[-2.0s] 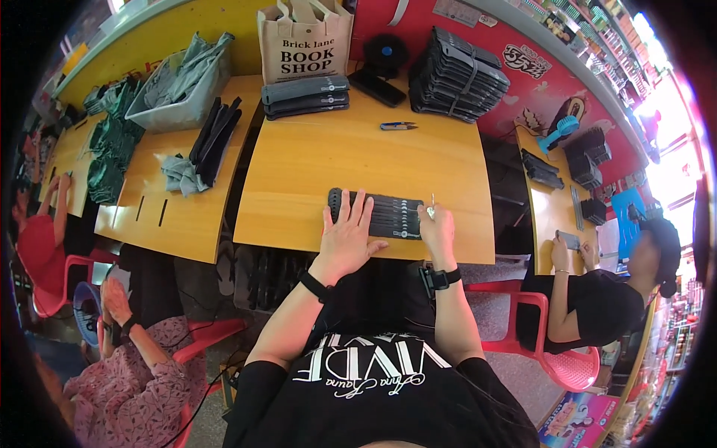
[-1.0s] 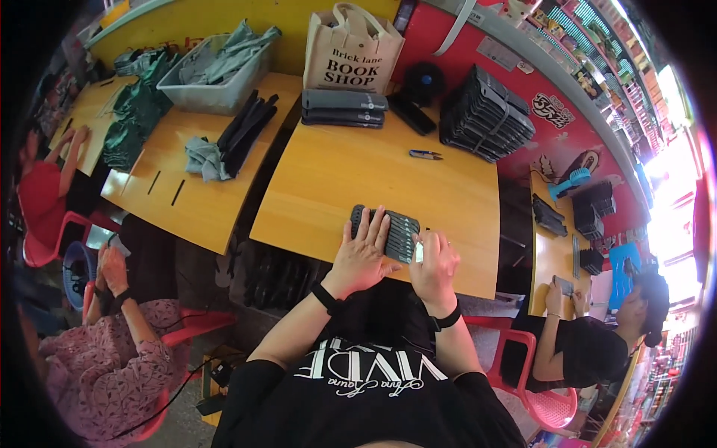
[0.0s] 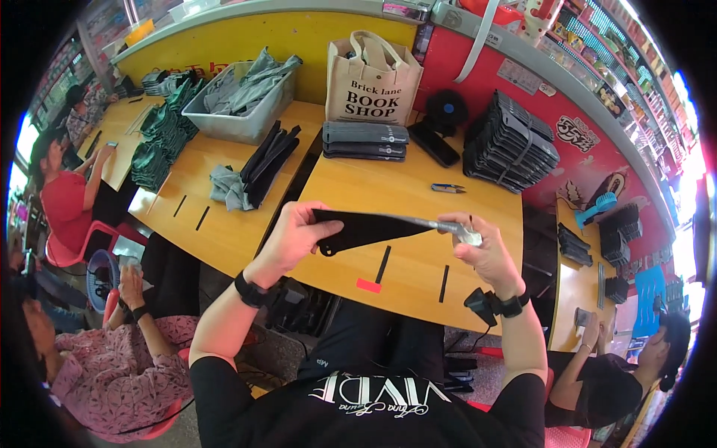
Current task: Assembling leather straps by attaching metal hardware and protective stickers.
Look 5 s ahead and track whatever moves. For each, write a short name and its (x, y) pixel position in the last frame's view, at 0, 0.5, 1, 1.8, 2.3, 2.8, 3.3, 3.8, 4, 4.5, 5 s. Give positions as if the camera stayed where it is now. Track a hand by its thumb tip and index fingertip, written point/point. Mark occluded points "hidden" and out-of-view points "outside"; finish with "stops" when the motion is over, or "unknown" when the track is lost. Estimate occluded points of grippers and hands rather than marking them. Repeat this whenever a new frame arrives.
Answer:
flat sheet of dark straps: (379, 227) (369, 132) (366, 129) (364, 135) (364, 134) (376, 131) (376, 133) (365, 131) stops
small white-handled pick tool: (468, 235) (428, 133) (414, 126) (408, 138) (405, 143) hidden hidden hidden hidden hidden hidden
left hand: (339, 226)/(341, 221) (325, 127)/(328, 119) (328, 129)/(333, 121) (330, 135)/(331, 127) (330, 137)/(330, 128) (355, 138)/(361, 121) (360, 151)/(359, 125) (358, 150)/(349, 123) (363, 152)/(355, 125) (359, 141)/(347, 111) (282, 167)/(261, 148)
right hand: (449, 242)/(440, 224) (410, 135)/(412, 126) (400, 129)/(402, 123) (394, 139)/(395, 134) (394, 139)/(394, 132) (394, 140)/(395, 135) (394, 141)/(396, 136) (378, 140)/(376, 127) (384, 142)/(380, 130) (434, 156)/(427, 138) (455, 242)/(449, 229)

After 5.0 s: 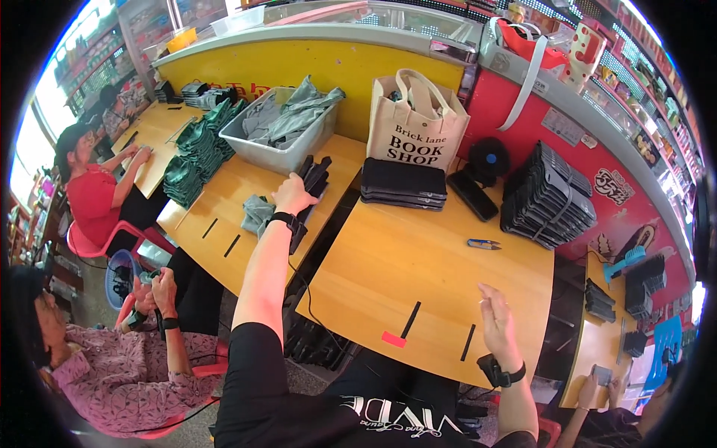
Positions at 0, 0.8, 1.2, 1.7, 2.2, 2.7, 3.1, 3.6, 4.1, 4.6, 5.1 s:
bundle of black straps: (310, 188) (352, 312) (387, 336) (387, 330) (379, 316) (395, 323) (402, 355) (411, 370) (433, 363) (424, 368) (317, 248)
narrow stack of gray straps: hidden (313, 272) (353, 315) (346, 319) (350, 295) (366, 297) (361, 336) (385, 359) (310, 337) (298, 325) (288, 315)
small white-handled pick tool: hidden (416, 311) (433, 335) (423, 356) (406, 365) (425, 374) (454, 362) (459, 353) (488, 353) (483, 351) (469, 360)
left hand: (317, 204)/(297, 181) (339, 301)/(341, 273) (373, 342)/(378, 313) (359, 362)/(370, 322) (375, 351)/(373, 323) (381, 361)/(383, 323) (388, 353)/(385, 311) (376, 341)/(390, 316) (285, 286)/(296, 283) (387, 407)/(398, 351) (295, 273)/(286, 265)
right hand: (484, 302)/(480, 288) (396, 309)/(402, 286) (409, 333)/(414, 322) (400, 363)/(412, 329) (386, 373)/(404, 330) (402, 388)/(412, 339) (420, 375)/(444, 328) (429, 347)/(441, 322) (474, 339)/(478, 322) (469, 338)/(474, 312) (480, 338)/(474, 325)

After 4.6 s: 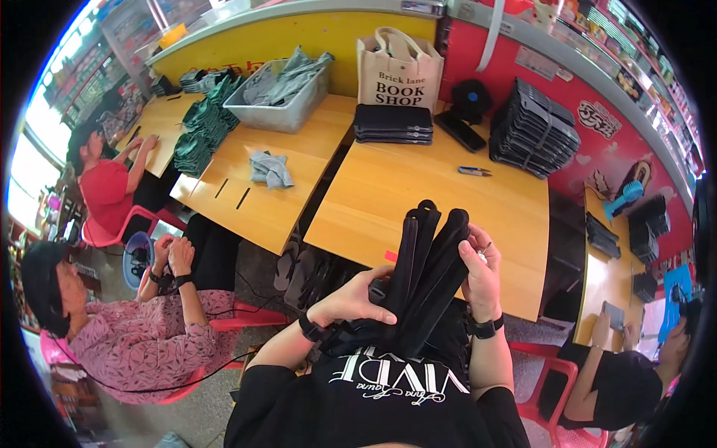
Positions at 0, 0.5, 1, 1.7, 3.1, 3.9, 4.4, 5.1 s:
bundle of black straps: (426, 274) (320, 177) (302, 157) (309, 156) stops
narrow stack of gray straps: (306, 246) (297, 241) (295, 223) (403, 274) (400, 263) (421, 281) stops
small white-handled pick tool: (482, 258) (472, 276) (472, 286) (438, 292) (446, 295) (452, 279) stops
left hand: (394, 321)/(401, 266) (301, 200)/(293, 196) (299, 168)/(290, 173) (421, 278)/(425, 271) (371, 211)/(380, 221) (430, 260)/(443, 264) (434, 263)/(446, 266) (434, 264)/(446, 267)
right hand: (465, 243)/(467, 219) (480, 252)/(472, 242) (458, 270)/(455, 264) (423, 298)/(427, 286) (433, 297)/(434, 283) (453, 281)/(452, 265) (450, 279)/(451, 274) (448, 279)/(448, 277)

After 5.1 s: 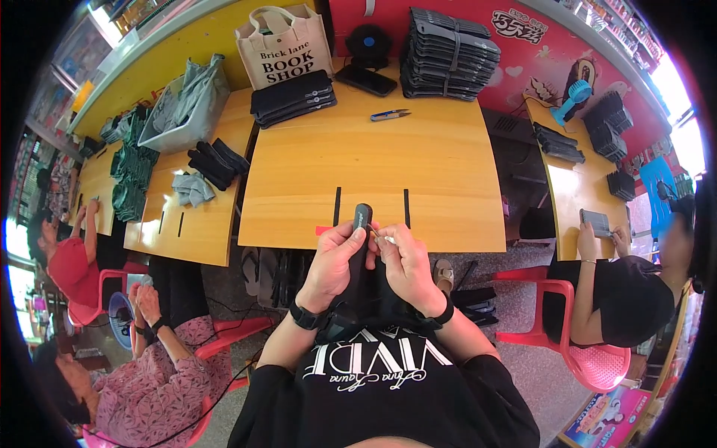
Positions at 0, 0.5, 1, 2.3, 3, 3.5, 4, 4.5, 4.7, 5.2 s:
narrow stack of gray straps: (357, 249) (363, 240) (357, 241) (360, 259) (297, 227) (239, 245) (271, 248) (294, 253) (305, 247) (348, 242)
single gray strap: hidden hidden hidden hidden (358, 279) (441, 154) (432, 141) (437, 125) stops
small white-handled pick tool: (387, 239) (386, 236) (383, 233) hidden hidden hidden (462, 159) (454, 143) (454, 142) (379, 238)
left hand: (361, 228)/(377, 227) (370, 238)/(376, 240) (358, 248)/(353, 252) (368, 254)/(376, 251) (276, 191)/(286, 195) (203, 216)/(214, 212) (244, 215)/(256, 212) (275, 214)/(292, 210) (288, 209)/(305, 204) (336, 209)/(356, 215)
right hand: (381, 239)/(381, 236) (381, 235)/(381, 233) (390, 245)/(386, 237) (381, 250)/(403, 252) (375, 275)/(400, 279) (474, 153)/(478, 167) (456, 160)/(464, 150) (451, 147)/(447, 133) (450, 145)/(449, 131) (375, 242)/(371, 229)

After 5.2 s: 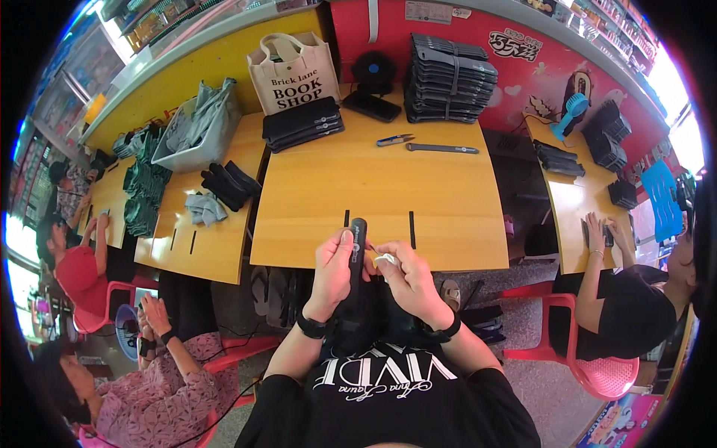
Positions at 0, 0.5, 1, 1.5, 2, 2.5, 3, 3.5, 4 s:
narrow stack of gray straps: (356, 263) (358, 274) (359, 272) (360, 273) (367, 254) (371, 260) (361, 278) (355, 273) (342, 285)
left hand: (345, 231)/(364, 237) (349, 243)/(368, 250) (352, 246)/(371, 247) (357, 250)/(373, 254) (369, 253)/(371, 260) (363, 270)/(365, 261) (370, 255)/(378, 256) (344, 231)/(358, 235) (321, 230)/(336, 234)
right hand: (382, 262)/(378, 251) (378, 262)/(378, 263) (381, 262)/(381, 263) (383, 265)/(381, 265) (386, 260)/(383, 258) (390, 269)/(398, 265) (381, 271)/(393, 272) (373, 268)/(394, 263) (359, 288)/(372, 285)

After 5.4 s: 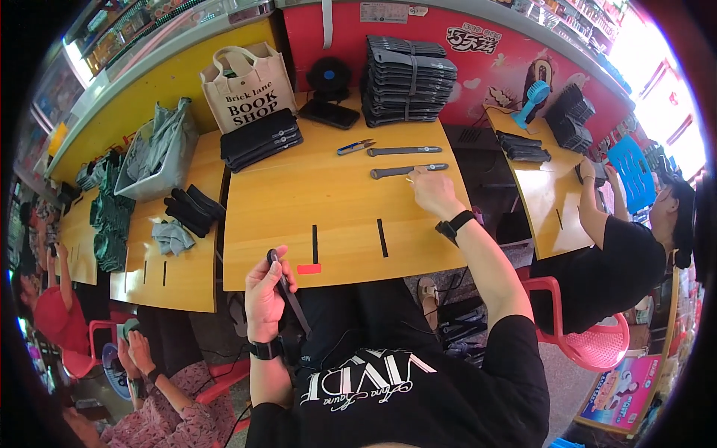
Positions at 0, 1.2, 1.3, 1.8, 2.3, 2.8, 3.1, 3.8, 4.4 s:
narrow stack of gray straps: (289, 295) (327, 297) (328, 297) (331, 295) (332, 279) (342, 275) (346, 280) (339, 305) (338, 316)
small white-handled pick tool: (411, 181) (353, 282) (354, 282) (355, 284) (355, 287) (359, 282) (363, 281) hidden hidden
left hand: (275, 260)/(284, 248) (321, 269)/(338, 269) (321, 269)/(339, 269) (326, 270)/(341, 271) (336, 278)/(342, 278) (346, 277)/(348, 277) (343, 288)/(342, 284) stops
right hand: (414, 186)/(416, 180) (349, 286)/(348, 286) (349, 287)/(348, 285) (350, 286)/(350, 287) (352, 281)/(352, 284) (357, 277)/(355, 276) (362, 285)/(364, 281) (358, 297)/(365, 291) (357, 305)/(375, 298)

